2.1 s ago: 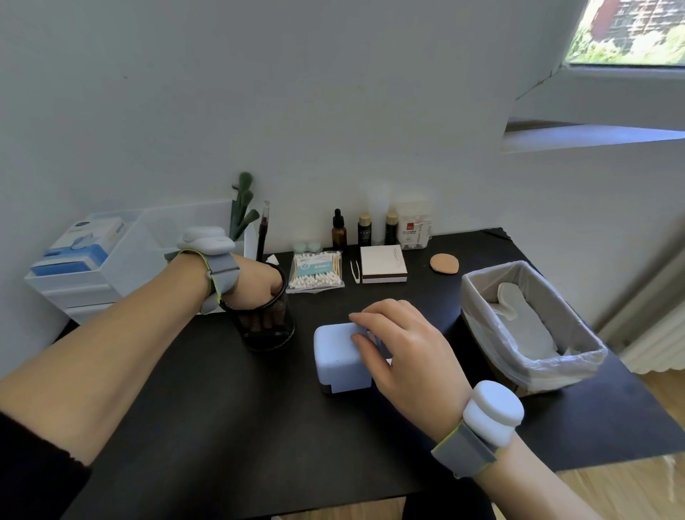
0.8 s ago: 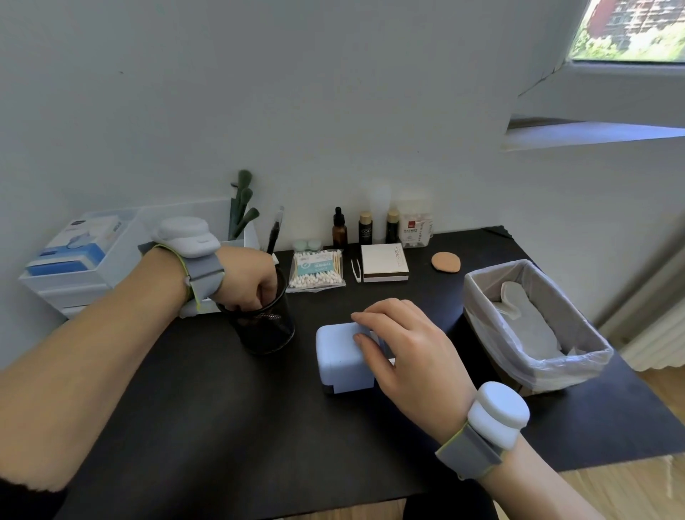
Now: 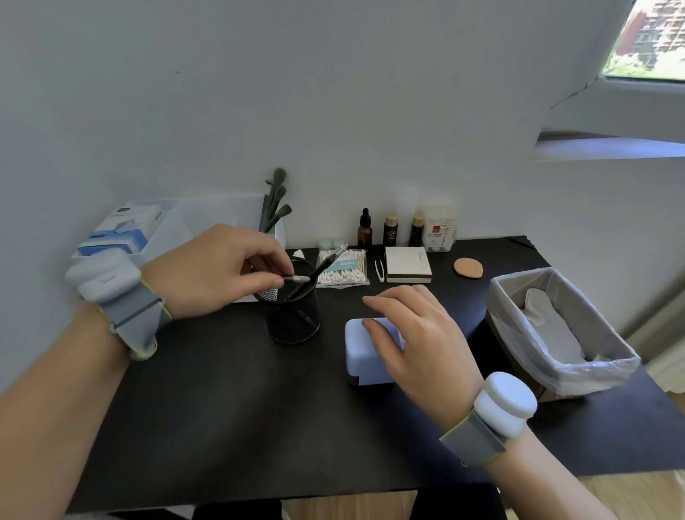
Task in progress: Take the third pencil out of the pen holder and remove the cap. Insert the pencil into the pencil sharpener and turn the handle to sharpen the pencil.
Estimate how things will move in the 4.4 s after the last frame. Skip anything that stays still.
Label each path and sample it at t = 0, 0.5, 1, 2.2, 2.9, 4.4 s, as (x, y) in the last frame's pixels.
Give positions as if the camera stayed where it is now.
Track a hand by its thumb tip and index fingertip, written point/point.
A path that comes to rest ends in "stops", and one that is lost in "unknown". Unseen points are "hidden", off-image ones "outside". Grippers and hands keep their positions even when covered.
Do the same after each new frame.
short dark pencil: (287, 279) (313, 325) (300, 332) (242, 341) (302, 348) (329, 346)
small clear pencil cap: (302, 279) (328, 324) (316, 332) hidden hidden hidden
left hand: (281, 282)/(294, 274) (322, 330)/(326, 316) (298, 330)/(297, 344) (232, 349)/(242, 351) (292, 352)/(299, 351) (328, 350)/(335, 338)
right hand: (371, 317)/(368, 298) (336, 323)/(332, 317) (321, 330)/(323, 331) (287, 365)/(293, 369) (341, 379)/(344, 297) (363, 368)/(355, 302)

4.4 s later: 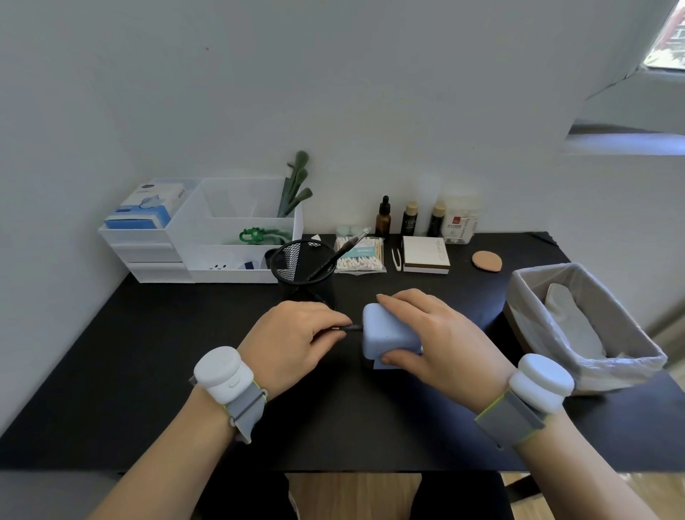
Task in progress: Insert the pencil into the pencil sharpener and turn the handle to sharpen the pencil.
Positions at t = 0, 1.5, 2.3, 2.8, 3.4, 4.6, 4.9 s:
light blue hand-crank pencil sharpener: (389, 333) (414, 332) (406, 335) (417, 335) stops
left hand: (345, 332)/(353, 321) (404, 344)/(394, 317) (403, 343)/(392, 316) (406, 337)/(395, 318) (407, 339)/(397, 319) (406, 340)/(391, 316) (404, 340)/(391, 317)
right hand: (379, 352)/(374, 287) (452, 326)/(438, 318) (431, 335)/(419, 335) (435, 379)/(424, 371) (439, 296)/(429, 285) (435, 380)/(427, 375) (454, 343)/(446, 339)

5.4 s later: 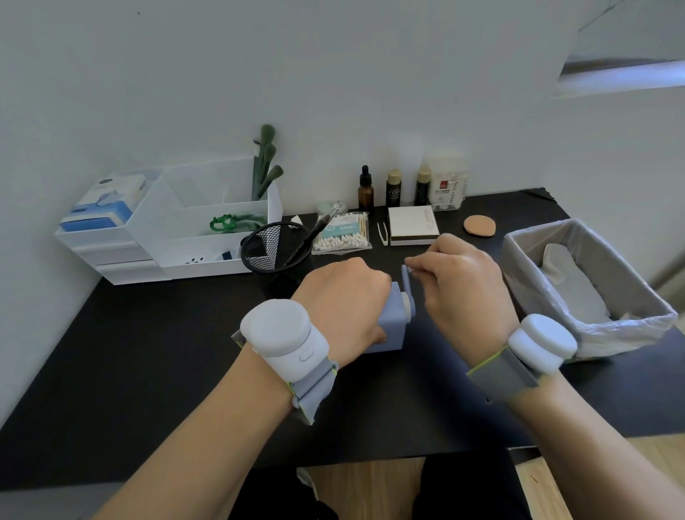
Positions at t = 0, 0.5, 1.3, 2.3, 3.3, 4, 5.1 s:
right hand: (418, 270)/(410, 261) (421, 334)/(412, 332) (440, 306)/(428, 295) (420, 344)/(410, 340) (421, 267)/(410, 259) (418, 329)/(406, 328) (428, 292)/(416, 276)

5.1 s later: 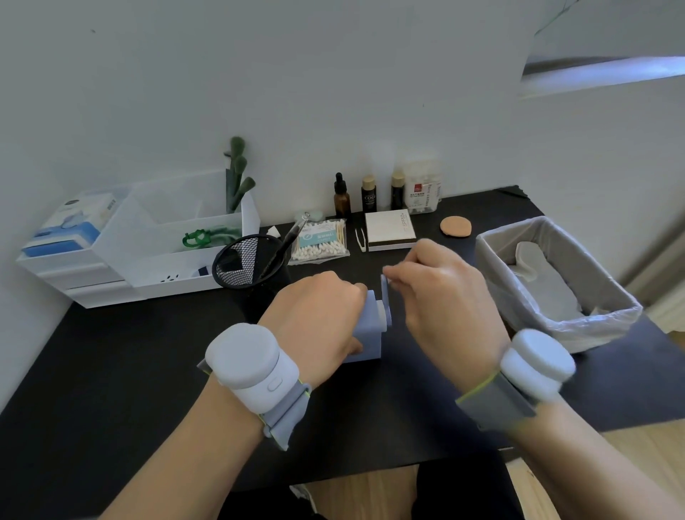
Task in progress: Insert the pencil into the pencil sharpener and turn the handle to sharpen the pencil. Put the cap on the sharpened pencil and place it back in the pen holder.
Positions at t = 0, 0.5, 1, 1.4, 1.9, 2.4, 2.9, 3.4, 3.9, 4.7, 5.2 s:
short dark pencil: hidden hidden hidden (305, 324) (310, 324) (309, 325) (304, 326) (237, 341) (221, 351) (215, 349) (224, 342)
small clear pencil cap: hidden hidden hidden hidden hidden hidden hidden (263, 344) (258, 342) (252, 338) (249, 336)
light blue hand-crank pencil sharpener: (368, 326) (365, 327) (358, 325) (349, 324) (350, 324) (348, 325) (348, 326) (340, 328) stops
left hand: (368, 332)/(357, 306) (369, 332)/(355, 308) (369, 339)/(366, 287) (327, 345)/(320, 280) (309, 328)/(316, 320) (296, 322)/(312, 322) (297, 330)/(305, 323) (232, 350)/(236, 342) (216, 358)/(220, 349) (207, 359)/(213, 349) (215, 352)/(221, 339)
right hand: (403, 298)/(390, 283) (409, 335)/(399, 336) (384, 359)/(381, 302) (356, 352)/(356, 270) (358, 345)/(353, 276) (358, 342)/(353, 274) (357, 341)/(354, 269) (334, 345)/(339, 269) (273, 354)/(262, 342) (270, 353)/(259, 344) (273, 350)/(254, 337)

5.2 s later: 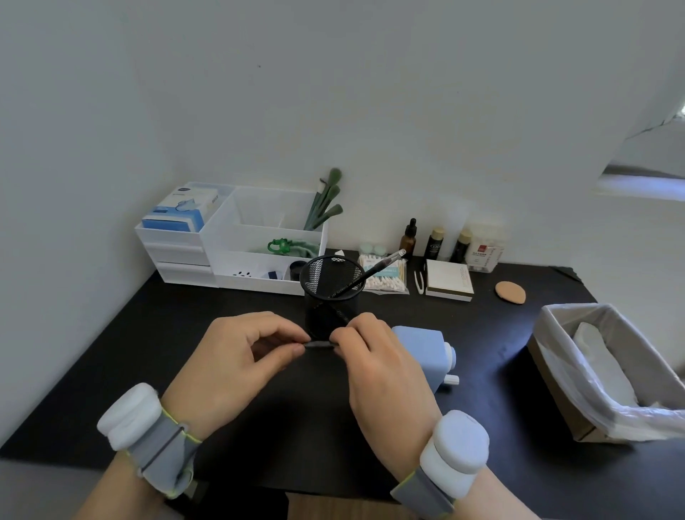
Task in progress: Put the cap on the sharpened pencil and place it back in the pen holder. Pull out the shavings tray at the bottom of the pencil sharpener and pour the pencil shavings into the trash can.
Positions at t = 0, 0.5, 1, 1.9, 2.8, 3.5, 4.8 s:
short dark pencil: (311, 344) (328, 277) hidden hidden hidden hidden hidden
small clear pencil cap: (329, 344) (347, 279) hidden hidden hidden hidden hidden
clear plastic shavings tray: hidden hidden hidden hidden hidden (389, 382) (381, 366)
left hand: (301, 351)/(312, 341) (329, 281)/(342, 272) (338, 291)/(341, 293) (331, 288)/(341, 283) (397, 389)/(389, 313) (396, 395)/(394, 341) (379, 391)/(376, 341)
right hand: (344, 363)/(335, 347) (406, 319)/(409, 294) (470, 341)/(473, 320) (453, 352)/(437, 332) (421, 396)/(428, 336) (421, 394)/(427, 340) (425, 390)/(432, 337)

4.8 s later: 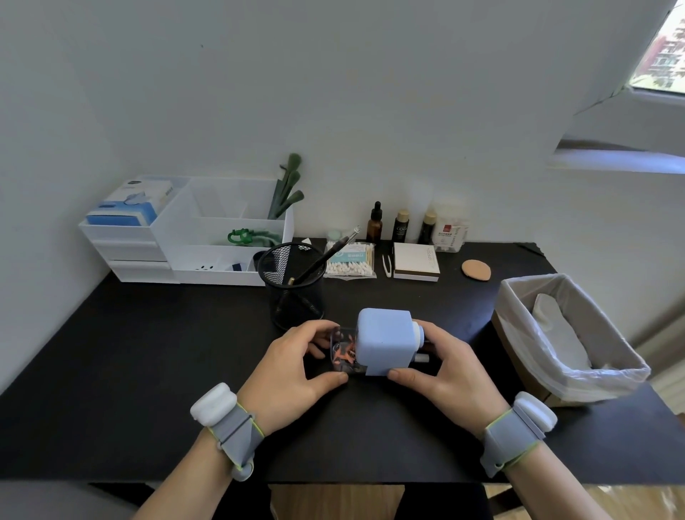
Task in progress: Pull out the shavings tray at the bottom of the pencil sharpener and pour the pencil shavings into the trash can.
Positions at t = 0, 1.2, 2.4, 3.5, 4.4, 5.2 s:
light blue hand-crank pencil sharpener: (385, 340) (394, 333) (422, 319) stops
clear plastic shavings tray: (346, 351) (337, 355) (433, 267) (561, 300) (597, 317) (606, 325)
left hand: (345, 375)/(340, 326) (329, 389)/(319, 332) (426, 304)/(416, 238) (526, 309)/(573, 263) (566, 294)/(611, 298) (578, 302)/(594, 320)
right hand: (389, 370)/(396, 317) (395, 365)/(402, 316) (459, 337)/(477, 288) (618, 324)/(607, 303) (622, 326)/(612, 301) (625, 327)/(613, 303)

